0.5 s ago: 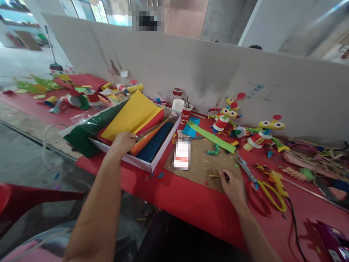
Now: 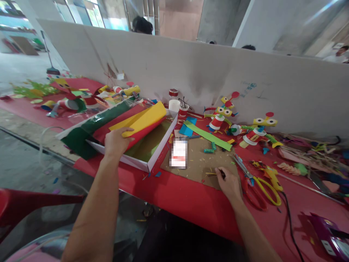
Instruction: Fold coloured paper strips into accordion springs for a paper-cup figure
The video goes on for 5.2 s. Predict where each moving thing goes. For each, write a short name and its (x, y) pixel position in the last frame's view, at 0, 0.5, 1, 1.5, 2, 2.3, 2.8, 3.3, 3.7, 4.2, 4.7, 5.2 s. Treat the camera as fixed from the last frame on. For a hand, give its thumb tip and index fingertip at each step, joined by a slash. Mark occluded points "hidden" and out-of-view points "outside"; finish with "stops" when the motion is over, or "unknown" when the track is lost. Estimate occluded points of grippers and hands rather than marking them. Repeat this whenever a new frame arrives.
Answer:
yellow paper sheet: (142, 120) (141, 120) (143, 129) (155, 120) (135, 104) (136, 111) (151, 111) (115, 98) (114, 96) (123, 100) (131, 106) (148, 119)
red paper sheet: (145, 133) (149, 139) (153, 146) (150, 134) (143, 126) (143, 129) (138, 121) (133, 111) (136, 112) (140, 115) (147, 118) (150, 134)
orange paper pack in clear plastic: hidden hidden hidden hidden hidden hidden (144, 143) (135, 129) (135, 129) (137, 131) (134, 140) (143, 143)
blue paper sheets: (147, 144) (147, 144) (147, 144) (147, 144) (147, 144) (147, 144) (147, 144) (141, 140) (141, 134) (145, 135) (144, 153) (144, 153)
left hand: (133, 137)/(132, 130) (129, 130)/(130, 126) (139, 146)/(138, 146) (136, 140)/(136, 139) (124, 139)/(130, 133) (125, 141)/(130, 136) (144, 151)/(142, 139) (115, 135)/(117, 132) (114, 135)/(114, 134) (121, 134)/(116, 139) (126, 139)/(121, 143) (134, 142)/(136, 145)
right hand: (217, 169)/(216, 172) (217, 169)/(216, 172) (217, 169)/(216, 173) (217, 169)/(216, 173) (147, 154)/(150, 150) (147, 155)/(146, 155) (145, 134)/(147, 135) (155, 149)/(151, 146) (144, 145)/(142, 146) (154, 140)/(149, 141) (143, 134)/(141, 131) (154, 138)/(151, 139)

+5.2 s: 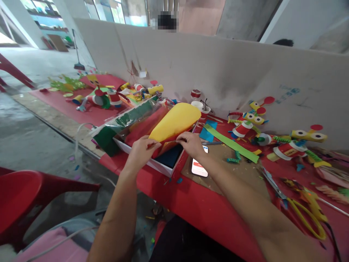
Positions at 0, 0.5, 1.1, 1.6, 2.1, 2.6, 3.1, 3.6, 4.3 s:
yellow paper sheet: (176, 121) (178, 120) (179, 121) (179, 121) (177, 121) (173, 123) (177, 126) (183, 129) (191, 134)
orange paper pack in clear plastic: (167, 146) (170, 143) (170, 144) (168, 145) (166, 146) (165, 142) (167, 147) (159, 119) (156, 131)
left hand: (161, 144)/(162, 147) (164, 144)/(164, 148) (164, 148)/(163, 154) (166, 146)/(165, 149) (160, 144)/(163, 145) (162, 144)/(163, 140) (168, 150)/(165, 150) (143, 132)/(143, 125) (129, 132)/(128, 127)
right hand: (178, 140)/(176, 142) (180, 140)/(176, 140) (181, 141)/(176, 142) (172, 142)/(174, 146) (172, 144)/(170, 146) (174, 139)/(168, 139) (174, 152)/(167, 149) (185, 149)/(182, 136) (159, 148)/(159, 144)

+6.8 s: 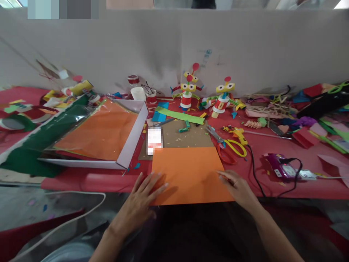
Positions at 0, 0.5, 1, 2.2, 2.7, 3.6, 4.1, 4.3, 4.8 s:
orange paper sheet: (189, 175) (188, 179) (187, 175) (184, 171) stops
left hand: (156, 204)/(167, 185) (143, 194)/(159, 183) (154, 192)/(159, 185) (151, 181)/(154, 173) (150, 181)/(153, 173) (169, 180)/(163, 167) (179, 179)/(163, 165) (175, 180)/(164, 165) (168, 175)/(169, 165)
right hand: (222, 178)/(217, 171) (235, 195)/(219, 183) (233, 186)/(227, 185) (217, 169)/(213, 165) (215, 168)/(213, 164) (200, 184)/(198, 167) (195, 195)/(195, 172) (199, 195)/(203, 171) (199, 193)/(205, 171)

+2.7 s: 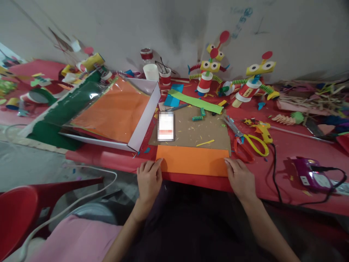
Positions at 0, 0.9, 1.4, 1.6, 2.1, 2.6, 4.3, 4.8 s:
orange paper sheet: (193, 161) (192, 160) (193, 160) (192, 159) (192, 161) (192, 164) (196, 116) (189, 110)
left hand: (158, 167)/(162, 159) (177, 168)/(172, 155) (187, 168)/(172, 153) (183, 170)/(173, 153) (176, 164)/(178, 154) (186, 157)/(187, 152) (135, 36)/(139, 44) (188, 105)/(185, 103)
right hand: (228, 163)/(226, 159) (209, 177)/(209, 160) (202, 186)/(205, 164) (206, 187)/(213, 164) (207, 185)/(216, 165) (219, 180)/(221, 163) (214, 117)/(208, 119) (206, 119)/(202, 123)

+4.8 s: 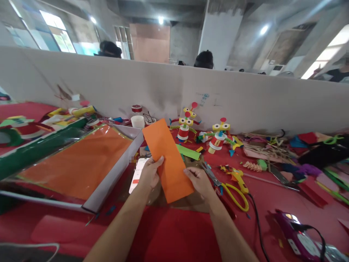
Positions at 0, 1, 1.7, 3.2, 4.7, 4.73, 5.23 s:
orange paper sheet: (167, 160) (154, 153) (148, 154) (149, 150) (152, 150) (152, 151) (155, 151)
scissors with red and yellow handles: (220, 186) (220, 186) (203, 215) (176, 213) (177, 213) (178, 213) (178, 208)
left hand: (166, 156)/(165, 153) (154, 154)/(151, 148) (149, 154)/(144, 145) (149, 153)/(143, 142) (152, 153)/(147, 143) (152, 153)/(148, 142) (156, 155)/(151, 143)
right hand: (184, 170)/(181, 173) (233, 207)/(227, 185) (220, 248)/(202, 229) (209, 229)/(176, 233) (205, 234)/(178, 239) (206, 235)/(179, 239) (201, 226)/(177, 228)

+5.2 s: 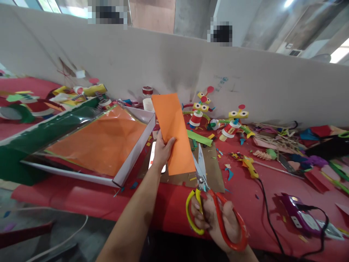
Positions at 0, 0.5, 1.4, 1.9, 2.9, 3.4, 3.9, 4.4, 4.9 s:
orange paper sheet: (174, 134) (177, 137) (170, 135) (175, 147) (175, 151) (177, 155) (180, 156) (184, 157) (174, 138)
scissors with red and yellow handles: (202, 186) (201, 178) (195, 156) (195, 157) (194, 158) (195, 157) (206, 151) (208, 154) (205, 154)
left hand: (175, 138)/(168, 126) (177, 139)/(172, 128) (170, 136)/(163, 127) (168, 134)/(171, 135) (171, 138)/(172, 137) (173, 138)/(172, 138) unknown
right hand: (229, 200)/(202, 202) (224, 189)/(200, 190) (214, 161)/(191, 162) unknown

